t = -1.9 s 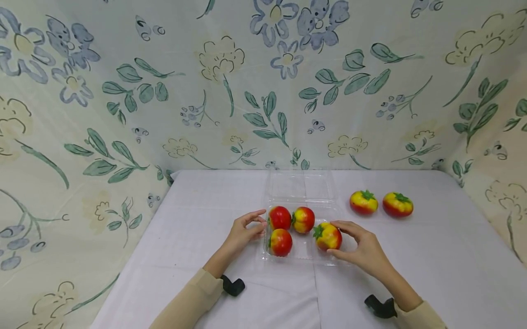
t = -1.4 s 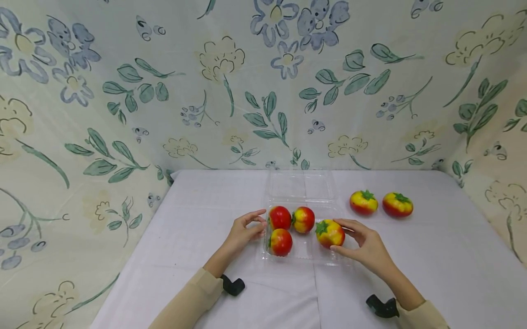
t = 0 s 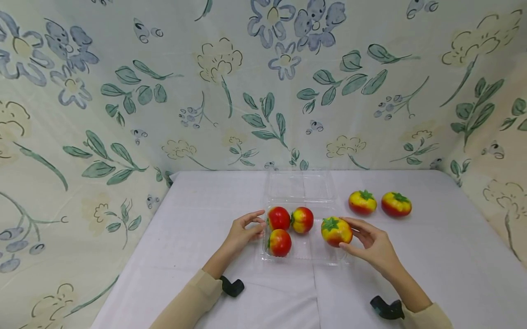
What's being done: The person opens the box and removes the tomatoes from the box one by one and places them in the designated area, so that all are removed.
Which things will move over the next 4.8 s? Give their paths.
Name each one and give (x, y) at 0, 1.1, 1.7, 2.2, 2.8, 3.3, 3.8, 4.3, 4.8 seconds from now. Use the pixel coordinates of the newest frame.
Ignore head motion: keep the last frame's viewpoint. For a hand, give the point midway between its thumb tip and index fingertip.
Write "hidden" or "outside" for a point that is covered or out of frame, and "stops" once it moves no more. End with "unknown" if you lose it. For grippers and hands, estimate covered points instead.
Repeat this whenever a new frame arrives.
red and yellow tomato: (337, 232) (345, 229) (350, 229) (356, 227) (361, 227) (366, 226) (372, 227) (380, 226) (390, 225)
right hand: (346, 232) (356, 231) (360, 228) (368, 228) (372, 227) (378, 226) (385, 227) (391, 226) (403, 226)

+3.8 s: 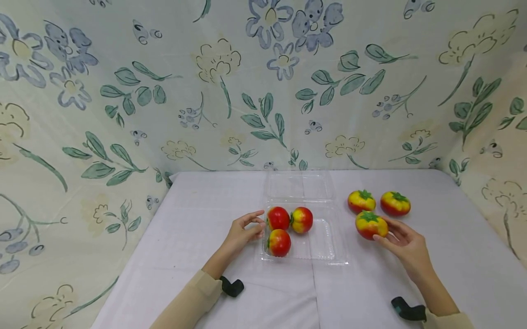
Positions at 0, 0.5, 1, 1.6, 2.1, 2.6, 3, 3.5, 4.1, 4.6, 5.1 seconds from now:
red and yellow tomato: (371, 226) (379, 225) (389, 224) (400, 224) (407, 224) (417, 220) (422, 216) (429, 211) (433, 207) (435, 205) (435, 200)
right hand: (384, 226) (390, 225) (402, 225) (413, 226) (420, 225) (431, 221) (436, 217) (441, 213) (446, 209) (449, 206) (449, 201)

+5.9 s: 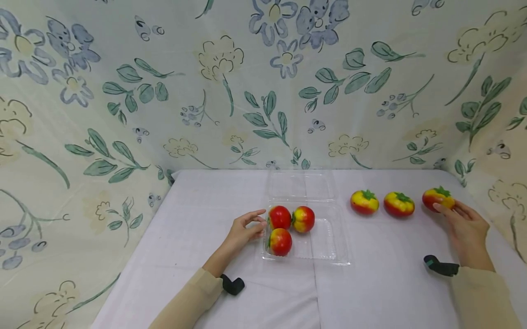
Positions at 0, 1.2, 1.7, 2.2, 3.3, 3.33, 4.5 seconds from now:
right hand: (452, 200) (449, 203) (449, 206) (449, 206) (460, 210) (461, 210) (454, 196)

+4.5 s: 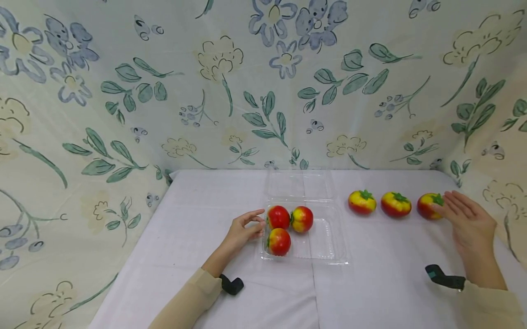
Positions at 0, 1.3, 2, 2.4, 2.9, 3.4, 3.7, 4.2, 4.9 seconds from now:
right hand: (450, 196) (406, 196) (386, 201) (372, 204) (354, 208) (337, 209) (329, 211) (322, 217) (310, 218)

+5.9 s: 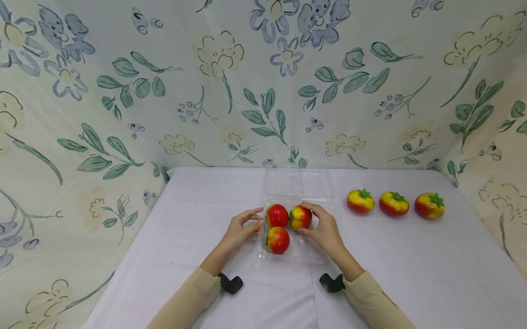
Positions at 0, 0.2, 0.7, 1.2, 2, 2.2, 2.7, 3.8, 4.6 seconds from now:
red and yellow tomato: (301, 218) (301, 218) (302, 218) (303, 218) (302, 217) (303, 216) (304, 215) (316, 213) (328, 213)
right hand: (304, 218) (305, 218) (306, 219) (308, 219) (309, 217) (310, 215) (313, 214) (327, 211) (341, 211)

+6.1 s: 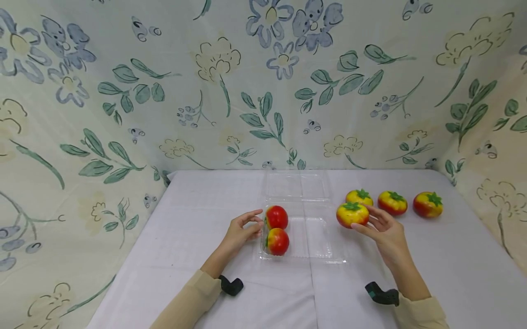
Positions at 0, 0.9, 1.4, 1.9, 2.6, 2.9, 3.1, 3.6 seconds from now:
red and yellow tomato: (352, 216) (361, 220) (365, 223) (367, 225) (366, 227) (367, 228) stops
right hand: (365, 213) (373, 217) (375, 220) (376, 224) (376, 226) stops

